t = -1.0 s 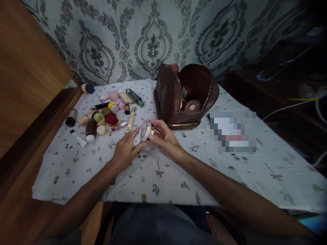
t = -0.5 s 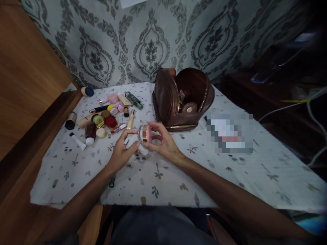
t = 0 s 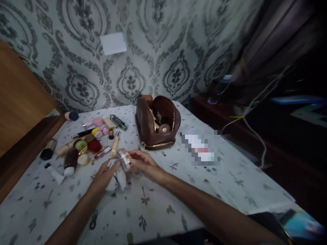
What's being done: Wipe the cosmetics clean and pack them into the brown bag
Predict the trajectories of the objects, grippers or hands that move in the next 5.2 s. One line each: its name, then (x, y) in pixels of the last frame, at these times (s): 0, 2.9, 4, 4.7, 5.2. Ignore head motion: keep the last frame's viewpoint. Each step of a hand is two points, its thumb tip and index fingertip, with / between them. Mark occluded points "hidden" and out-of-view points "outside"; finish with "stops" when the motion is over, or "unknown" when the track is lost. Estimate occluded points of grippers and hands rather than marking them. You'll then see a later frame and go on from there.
white cleaning wipe: (117, 176) hidden hidden hidden (127, 174)
right hand: (131, 160)/(126, 155) (150, 108)/(152, 105) unknown

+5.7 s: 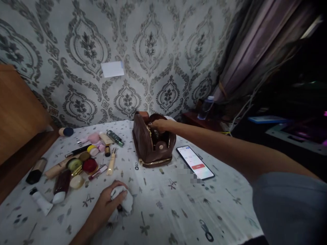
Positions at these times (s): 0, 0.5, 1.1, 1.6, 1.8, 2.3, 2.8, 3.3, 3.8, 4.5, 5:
white cleaning wipe: (122, 200) (123, 199) (122, 200) (112, 189) (89, 170) (75, 163) (64, 158) (55, 153) (23, 164) (51, 184) (122, 186)
foundation bottle with black cap: (36, 171) (36, 171) (36, 171) (36, 171) (36, 171) (36, 171) (36, 171) (36, 171) (35, 171) (67, 162) (130, 176)
left hand: (127, 190)/(127, 192) (127, 190)/(127, 192) (127, 191)/(126, 193) (113, 178)/(113, 187) (88, 160)/(89, 165) (71, 155)/(72, 153) (65, 154)/(64, 151) (60, 146)/(59, 147) (29, 160)/(27, 162) (62, 160)/(65, 164) (126, 193)/(127, 174)
right hand: (160, 131)/(149, 127) (160, 132)/(149, 128) (155, 131)/(148, 127) (122, 176)/(135, 182) (113, 186)/(128, 189) (112, 186)/(127, 189) (113, 186)/(127, 191) (113, 185)/(127, 189) (111, 186)/(127, 189) (111, 185)/(118, 192) (129, 172)/(127, 178)

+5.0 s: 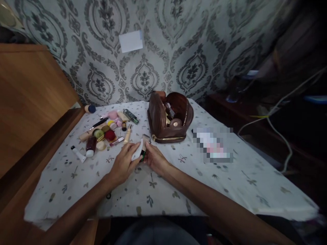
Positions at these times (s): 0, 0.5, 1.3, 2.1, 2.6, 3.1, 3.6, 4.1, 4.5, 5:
white cleaning wipe: (137, 150) (145, 139) (128, 142) (132, 144) (141, 149) (139, 147) (138, 151) (142, 148) (142, 155) (142, 153)
foundation bottle with black cap: (144, 146) (148, 158) (140, 149) (146, 141) (148, 143) (145, 143) stops
left hand: (140, 156)/(142, 143) (148, 150)/(150, 137) (130, 134)/(128, 144) (137, 139)/(139, 145) (144, 153)/(147, 140) (142, 148)/(143, 140) (145, 156)/(140, 150) (142, 152)/(143, 142) (141, 155)/(145, 153) (141, 151)/(145, 147)
right hand: (144, 141)/(141, 147) (146, 141)/(139, 143) (142, 145)/(143, 148) (147, 143)/(151, 139) (145, 145)/(149, 142) (146, 143)/(147, 141) (146, 142)/(148, 142) (144, 145)/(146, 142) (146, 143)/(148, 143) (148, 140)/(147, 148)

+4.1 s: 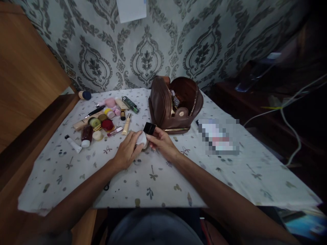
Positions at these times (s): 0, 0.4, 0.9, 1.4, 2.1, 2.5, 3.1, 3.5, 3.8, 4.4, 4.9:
white cleaning wipe: (142, 140) (142, 146) (143, 144) (144, 151) (139, 160) (139, 149) (147, 139) (134, 144) (132, 140) (141, 145) (136, 141)
foundation bottle with black cap: (148, 132) (149, 134) (146, 133) (146, 134) (146, 139) (144, 137) (146, 148) (144, 146) (141, 143) (145, 139) (147, 144)
left hand: (143, 144)/(144, 132) (141, 146)/(146, 145) (142, 143)/(146, 138) (142, 153)/(150, 148) (132, 158)/(137, 161) (137, 144)/(135, 146) (139, 139)/(145, 132) (140, 129)/(135, 136) (137, 127)/(136, 130) (140, 140)/(140, 134) (135, 128)/(137, 125)
right hand: (145, 136)/(147, 132) (147, 134)/(150, 133) (150, 131)/(148, 139) (145, 135)/(146, 137) (145, 139)/(145, 136) (144, 142)/(143, 135) (142, 145)/(142, 136) (139, 149)/(140, 139) (140, 148)/(139, 139) (145, 137)/(144, 136) (145, 138)/(142, 141)

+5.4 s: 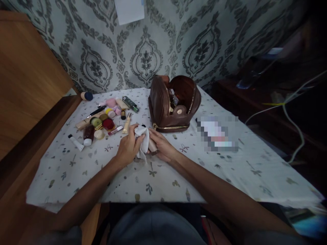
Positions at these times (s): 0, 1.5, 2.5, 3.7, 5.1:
white cleaning wipe: (143, 142) (144, 142) (157, 154) (152, 155) (138, 131)
foundation bottle with black cap: (151, 143) (151, 141) (154, 134) (145, 136) (146, 143)
left hand: (142, 135)/(139, 127) (140, 138)/(146, 127) (151, 153)/(152, 152) (147, 152)/(152, 148) (141, 138)/(143, 127)
right hand: (145, 131)/(144, 132) (147, 130)/(146, 133) (155, 123)/(146, 128) (147, 129)/(144, 126) (147, 131)/(144, 134)

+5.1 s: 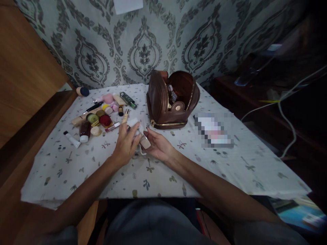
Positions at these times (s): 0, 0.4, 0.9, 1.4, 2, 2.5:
white cleaning wipe: (136, 127) (152, 145) (131, 137) (146, 149) (136, 161) (142, 154)
foundation bottle with black cap: (144, 140) (144, 129) (144, 135) (147, 128) (157, 122) (156, 121)
left hand: (139, 134)/(141, 123) (154, 151)/(155, 149) (129, 126)/(129, 123) (149, 146)/(153, 147) (143, 145)/(146, 149) (141, 131)/(145, 135)
right hand: (144, 128)/(141, 130) (145, 126)/(141, 130) (143, 128)/(140, 132) (148, 123)/(143, 126) (156, 119)/(152, 114) (158, 124)/(159, 116)

